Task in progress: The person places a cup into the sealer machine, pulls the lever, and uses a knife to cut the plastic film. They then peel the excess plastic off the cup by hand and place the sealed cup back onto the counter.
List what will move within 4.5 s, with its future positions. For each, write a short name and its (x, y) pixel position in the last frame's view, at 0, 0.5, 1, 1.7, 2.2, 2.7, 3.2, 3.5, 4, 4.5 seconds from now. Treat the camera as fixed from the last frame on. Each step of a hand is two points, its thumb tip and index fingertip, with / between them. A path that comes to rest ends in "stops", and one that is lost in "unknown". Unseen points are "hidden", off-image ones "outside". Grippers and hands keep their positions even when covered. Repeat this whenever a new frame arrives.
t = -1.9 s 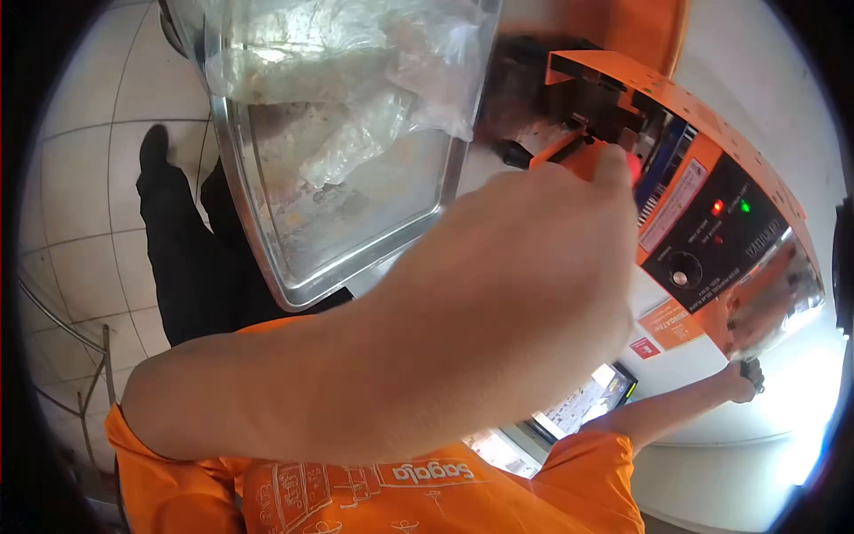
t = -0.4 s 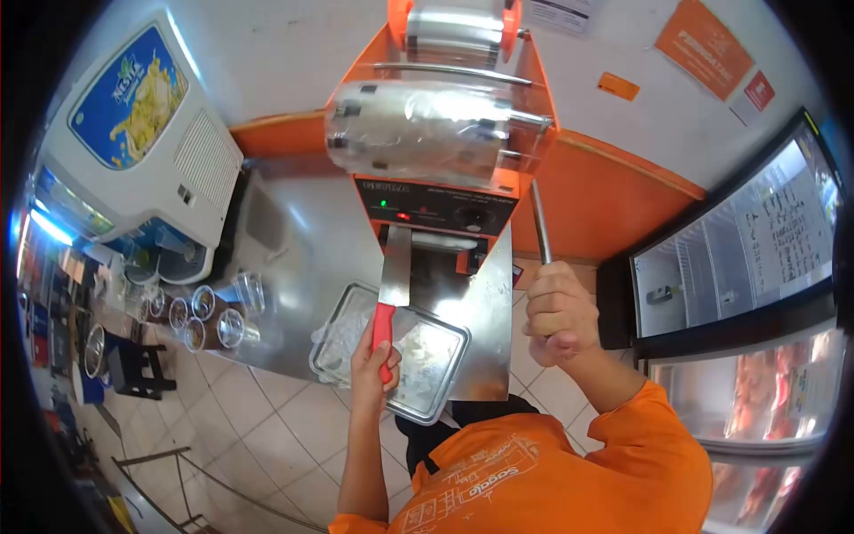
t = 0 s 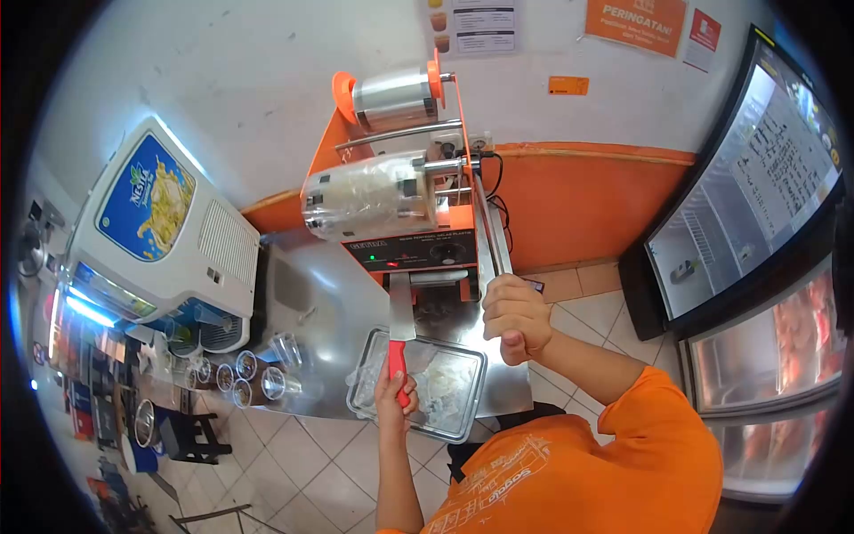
red-handled knife: (399, 339) (395, 343) (392, 343) (333, 408) (331, 394) (330, 383) (348, 377) stops
metal sealer lever with black grip: (491, 240) (496, 241) (485, 91) (485, 91) hidden hidden hidden hidden hidden hidden
sliding metal cup holder tray: (438, 278) (438, 278) (438, 278) (433, 288) (431, 324) (433, 321) (432, 334) stops
left hand: (401, 371)/(394, 351) (397, 372)/(393, 351) (392, 373)/(390, 351) (336, 452)/(334, 428) (334, 420)/(332, 410) (336, 417)/(325, 409) (402, 312)/(390, 304) (407, 308)/(400, 308) (400, 310)/(392, 307) (429, 324)/(410, 306)
right hand: (507, 330)/(493, 333) (506, 313)/(498, 320) (505, 112)/(511, 86) (446, 317)/(440, 297) (453, 386)/(445, 366) (466, 334)/(451, 329) (459, 328)/(443, 327) (455, 325)/(438, 325) (453, 322)/(434, 326) (444, 314)/(424, 318)

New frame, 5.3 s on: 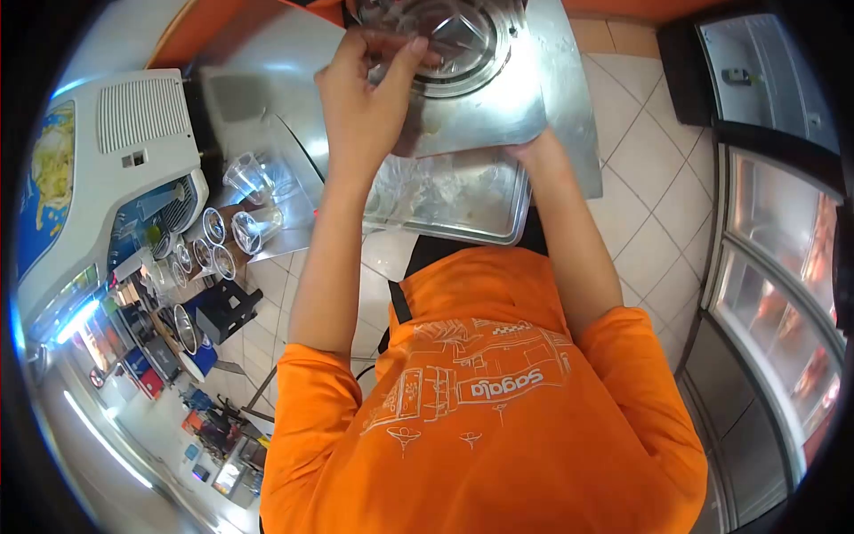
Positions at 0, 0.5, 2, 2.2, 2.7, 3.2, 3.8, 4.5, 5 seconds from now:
plastic cup of iced tea: (454, 37) (454, 37) (454, 37) (454, 37) (454, 37) (454, 37) (454, 37) (442, 40) (435, 59)
scrap of clear plastic film: (407, 33) (397, 64) (375, 51) (360, 49) (366, 41) (327, 35) hidden hidden hidden
left hand: (424, 46)/(410, 51) (415, 40)/(408, 40) (384, 47)/(368, 47) (374, 43)/(357, 46) (389, 50)/(357, 54) (336, 39)/(309, 53) (296, 159)/(289, 140) (348, 84)/(333, 51) (473, 95)/(381, 4)
right hand: (505, 76)/(482, 73) (464, 72)/(463, 36) (429, 48)/(425, 42) (425, 46)/(429, 40) (450, 87)/(449, 68) (428, 90)/(430, 67) (568, 113)/(560, 106) (514, 67)/(483, 49) (520, 70)/(484, 46)

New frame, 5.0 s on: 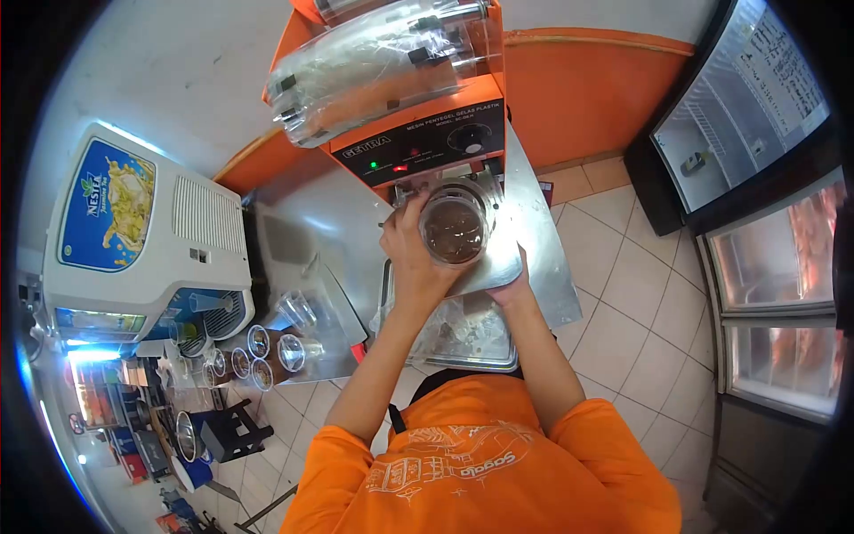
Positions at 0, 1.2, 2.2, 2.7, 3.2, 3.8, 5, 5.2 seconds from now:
plastic cup of iced tea: (452, 230) (338, 291) (343, 243) stops
roll of clear sealing film: (363, 77) (363, 77) (390, 59) (401, 27) (386, 21) (360, 40) (369, 20) (374, 17)
left hand: (474, 252)/(423, 196) (341, 289)/(327, 283) (354, 395)/(343, 388) (377, 398)/(360, 399) (497, 405)/(495, 404) (502, 325)/(479, 299) (488, 318)/(477, 287) (476, 335)/(471, 301)
right hand: (505, 231)/(481, 217) (547, 288)/(540, 285) (388, 55)/outside (390, 30)/outside (398, 56)/outside (415, 100)/(338, 35) (417, 93)/(362, 46) (401, 102)/(364, 53)

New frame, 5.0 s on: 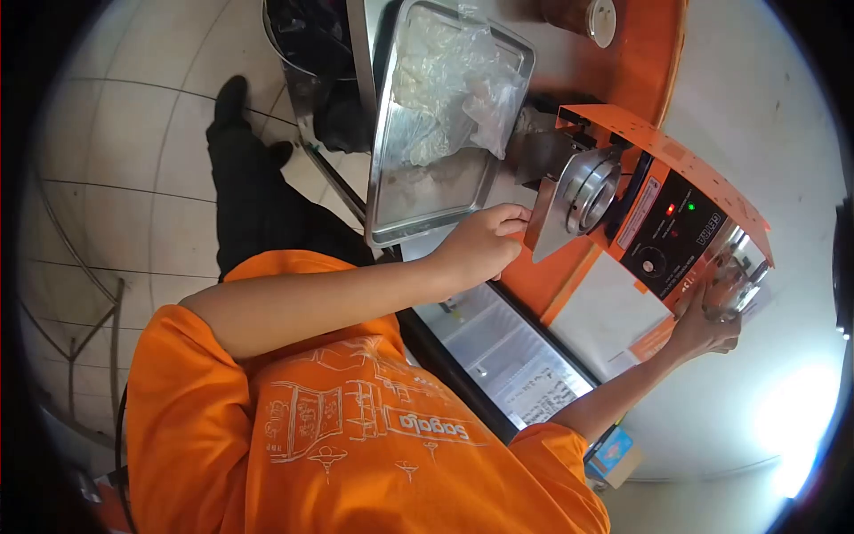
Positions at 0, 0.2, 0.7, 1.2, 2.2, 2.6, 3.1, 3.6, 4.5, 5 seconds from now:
red-handled knife: outside outside outside outside outside outside outside outside (514, 218) (573, 201)
sliding metal cup holder tray: (574, 198) (574, 198) (574, 198) (574, 198) (574, 198) (574, 198) (574, 198) (614, 192) hidden hidden
plastic cup of iced tea: hidden hidden hidden hidden (662, 276) (610, 209) (598, 201) hidden hidden hidden
roll of clear sealing film: (731, 280) (729, 280) (719, 294) stops
right hand: (700, 282)/(735, 309) (705, 275)/(734, 310) (735, 328)/(759, 359) (735, 345)/(750, 345) (674, 278)/(695, 290) (619, 207)/(640, 241) (537, 264)/(531, 264) (610, 221)/(612, 200) (484, 246)/(454, 210) (551, 237)/(515, 191)

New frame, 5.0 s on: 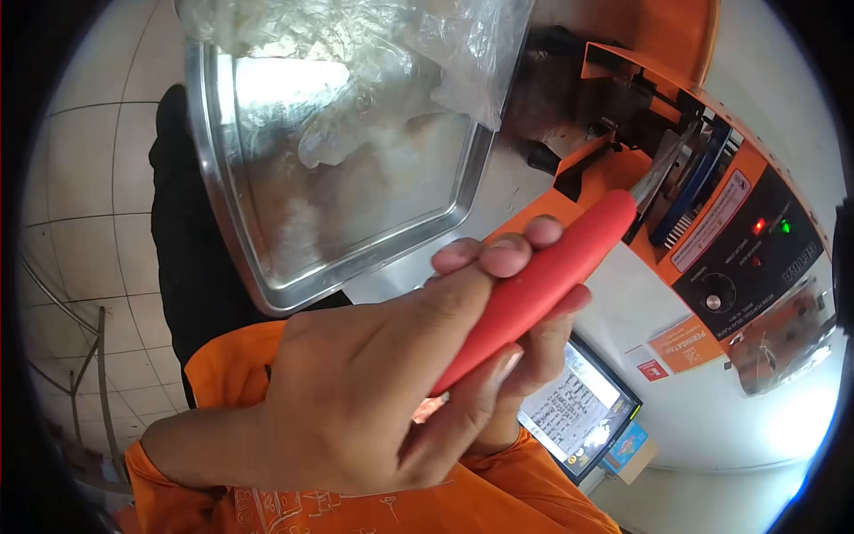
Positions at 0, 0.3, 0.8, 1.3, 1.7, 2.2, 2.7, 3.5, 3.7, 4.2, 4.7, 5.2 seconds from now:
red-handled knife: (624, 208) (653, 182) (653, 181) (673, 183) (683, 176) (651, 172) (632, 144) (623, 137) (670, 157) (687, 172) (682, 169) (679, 163)
left hand: (502, 352)/(490, 264) (571, 287)/(555, 195) (569, 279)/(550, 191) (610, 281)/(603, 195) (631, 269)/(638, 176) (654, 278)/(637, 227) (681, 285)/(643, 230) (629, 258)/(609, 195) (601, 257)/(621, 163) (653, 228)/(647, 129) (631, 230)/(618, 89) (629, 250)/(630, 111)
right hand: (605, 321)/(533, 218) (656, 273)/(600, 172) (659, 260)/(603, 168) (678, 265)/(629, 166) (688, 276)/(642, 165) (626, 279)/(537, 236) (621, 363)/(579, 342) (624, 281)/(555, 163) (696, 289)/(607, 107) (720, 285)/(681, 136) (724, 269)/(686, 139) (717, 278)/(671, 148)

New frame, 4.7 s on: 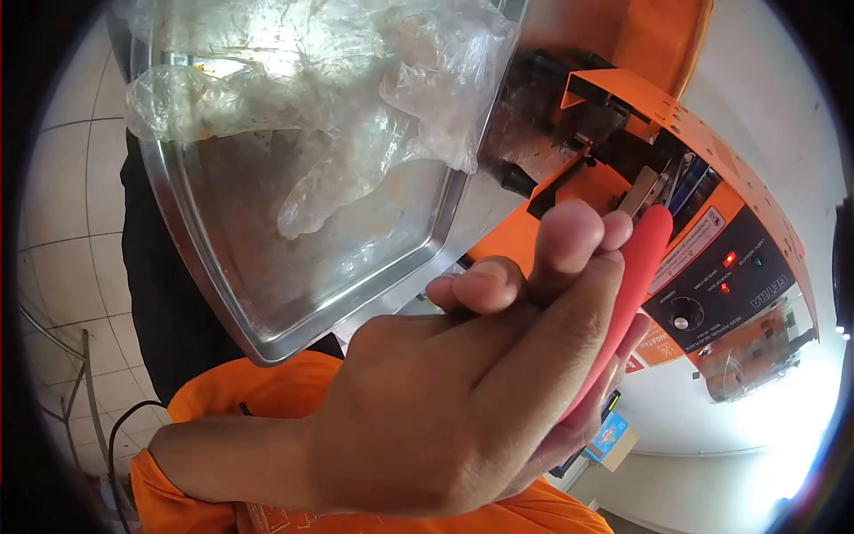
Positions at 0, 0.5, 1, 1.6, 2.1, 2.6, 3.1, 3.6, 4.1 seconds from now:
red-handled knife: (657, 216) (659, 221) (689, 262) (663, 229) (658, 222) (658, 241) (669, 272) stops
metal sealer lever with black grip: hidden hidden hidden (748, 382) (727, 351) (727, 393) (728, 381) (717, 431) (700, 449)
left hand: (595, 338)/(607, 219) (593, 342)/(614, 231) (628, 357)/(642, 281) (642, 327)/(611, 244) (637, 325)/(608, 240) (633, 347)/(617, 265) (642, 380)/(635, 305) (641, 388)/(637, 321) (642, 384)/(641, 321)
right hand: (680, 345)/(664, 239) (669, 362)/(646, 262) (656, 319)/(596, 216) (720, 404)/(719, 393) (754, 382)/(753, 373) (745, 418)/(742, 412) (748, 413)/(746, 404) (726, 447)/(728, 433) (669, 481)/(663, 467)

